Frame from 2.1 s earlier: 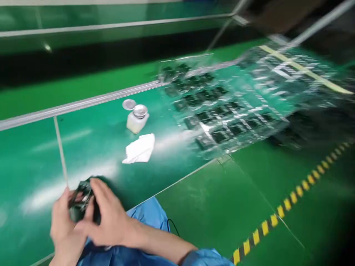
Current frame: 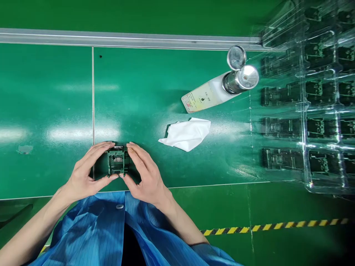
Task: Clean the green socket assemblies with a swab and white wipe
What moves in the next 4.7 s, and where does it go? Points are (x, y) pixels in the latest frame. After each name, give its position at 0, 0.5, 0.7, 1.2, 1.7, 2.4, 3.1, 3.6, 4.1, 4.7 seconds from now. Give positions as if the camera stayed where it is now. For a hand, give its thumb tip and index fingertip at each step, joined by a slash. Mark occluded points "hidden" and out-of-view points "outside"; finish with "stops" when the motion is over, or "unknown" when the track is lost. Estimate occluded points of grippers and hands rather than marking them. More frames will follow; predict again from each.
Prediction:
green socket assembly: (117, 162) (118, 165) (116, 171) (118, 170) (118, 170) (119, 175) (119, 175) (119, 173) stops
left hand: (116, 173)/(112, 145) (113, 176)/(111, 146) (109, 181)/(111, 148) (116, 179)/(111, 150) (114, 181)/(111, 150) (112, 188)/(110, 157) (112, 186)/(110, 156) (112, 165)/(116, 160) (119, 165)/(114, 160) (120, 164)/(115, 158)
right hand: (124, 171)/(126, 147) (119, 175)/(123, 149) (117, 179)/(118, 155) (122, 180)/(126, 148) (122, 187)/(129, 151) (123, 190)/(128, 160) (117, 193)/(125, 158) (116, 194)/(125, 160) (114, 190)/(124, 158) (116, 189)/(125, 159)

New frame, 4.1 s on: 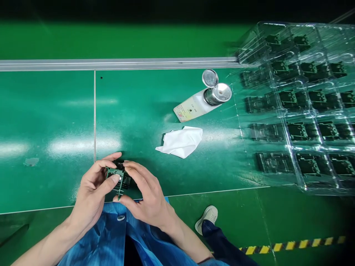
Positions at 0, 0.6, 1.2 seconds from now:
green socket assembly: (118, 180) (116, 180) (124, 175)
left hand: (118, 173)/(114, 168) (120, 172)/(115, 166) (112, 166)/(116, 156)
right hand: (114, 198)/(123, 166) (116, 196)/(124, 166) (123, 192)/(134, 161)

